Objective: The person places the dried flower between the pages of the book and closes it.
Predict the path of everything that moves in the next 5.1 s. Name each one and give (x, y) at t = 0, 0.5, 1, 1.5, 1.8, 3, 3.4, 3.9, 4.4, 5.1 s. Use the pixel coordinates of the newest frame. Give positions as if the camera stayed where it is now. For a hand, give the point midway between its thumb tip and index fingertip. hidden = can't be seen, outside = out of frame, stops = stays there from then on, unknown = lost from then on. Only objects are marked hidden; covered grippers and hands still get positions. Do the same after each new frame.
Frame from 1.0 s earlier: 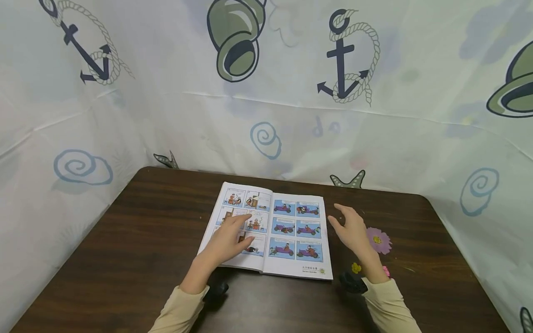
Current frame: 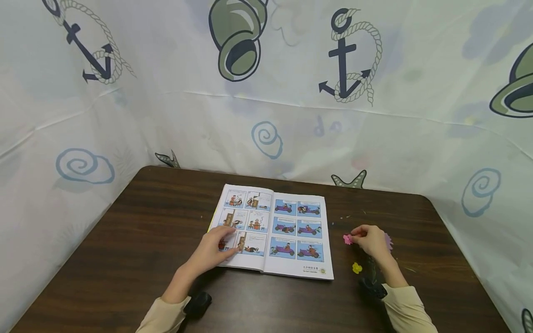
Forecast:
small pink dried flower: (348, 240) (348, 240) (347, 240) (347, 241) (348, 240) (335, 226) (320, 221) (297, 218) (281, 223) (279, 226)
right hand: (345, 237) (346, 241) (345, 240) (344, 237) (343, 239) (333, 225) (317, 219) (293, 217) (278, 222) (277, 225)

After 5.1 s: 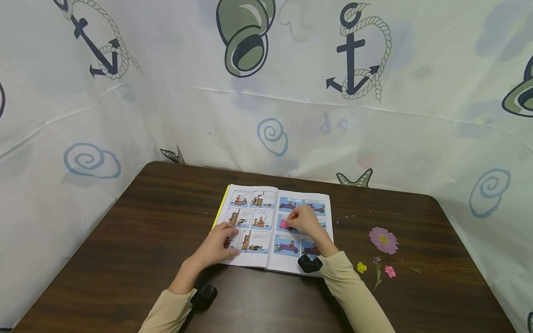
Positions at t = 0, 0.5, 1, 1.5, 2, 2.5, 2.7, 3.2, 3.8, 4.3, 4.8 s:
left hand: (232, 241) (232, 241) (235, 238) (261, 234) (291, 242) (317, 259) (323, 264) (327, 266) (326, 264) (323, 258) (315, 242)
right hand: (281, 223) (281, 221) (297, 212) (321, 212) (346, 215) (364, 221) (370, 225) (384, 231) stops

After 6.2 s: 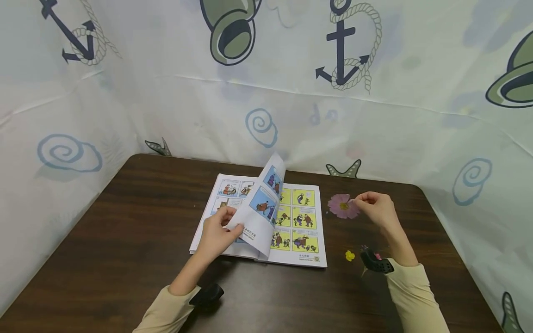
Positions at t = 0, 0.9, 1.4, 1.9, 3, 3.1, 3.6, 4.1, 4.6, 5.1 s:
large purple dried flower: (343, 206) (307, 208) (291, 213) (287, 214) (288, 215) (289, 215) (291, 209) stops
left hand: (233, 221) (199, 228) (197, 234) (197, 236) (199, 240) (199, 240) (208, 232) (242, 224) (268, 228) (288, 240)
right hand: (349, 202) (310, 202) (293, 205) (288, 206) (285, 206) (285, 206) (291, 200) (308, 199) (326, 206) (338, 221)

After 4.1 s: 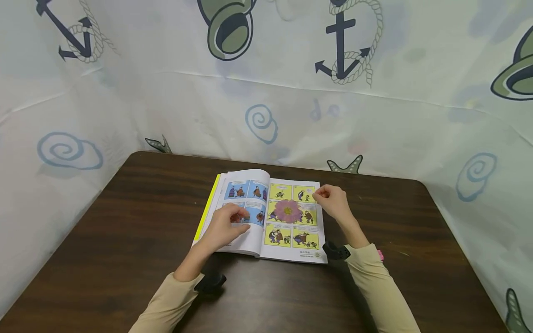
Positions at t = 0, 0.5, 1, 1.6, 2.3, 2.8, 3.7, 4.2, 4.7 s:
small pink dried flower: (381, 254) (381, 254) (381, 254) (381, 254) (379, 255) (379, 254) (377, 249) (365, 238) (344, 226)
left hand: (242, 222) (267, 225) (287, 237) (305, 250) (314, 257) (313, 257) (301, 242) (282, 239) (255, 238)
right hand: (308, 195) (326, 203) (339, 218) (361, 236) (373, 249) (374, 252) (374, 247) (362, 236) (341, 224)

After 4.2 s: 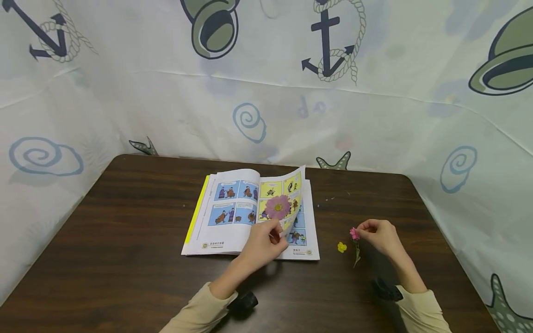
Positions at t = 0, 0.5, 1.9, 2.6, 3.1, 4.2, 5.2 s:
small pink dried flower: (355, 233) (334, 222) (282, 211) stops
left hand: (275, 238) (247, 239) (186, 246) (187, 251) (185, 243) (202, 232) (270, 227)
right hand: (352, 231) (331, 220) (277, 209) (273, 210) (272, 210) (289, 204) (331, 217)

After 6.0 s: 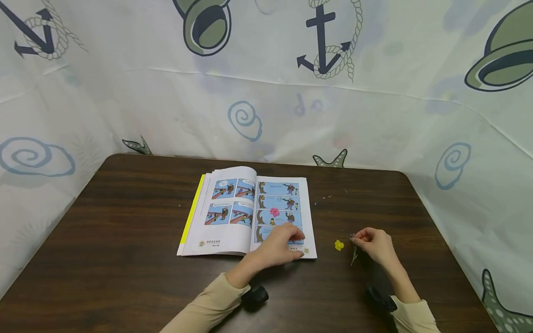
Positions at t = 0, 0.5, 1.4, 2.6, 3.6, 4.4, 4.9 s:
thin dried flower sprig: (355, 250) (354, 250) (355, 250) (356, 251) (361, 247) (340, 224) (307, 212)
left hand: (296, 246) (302, 253) (300, 250) (274, 233) (205, 229) (185, 243) (184, 250)
right hand: (348, 240) (349, 246) (350, 247) (350, 249) (355, 243) (336, 219) (304, 208)

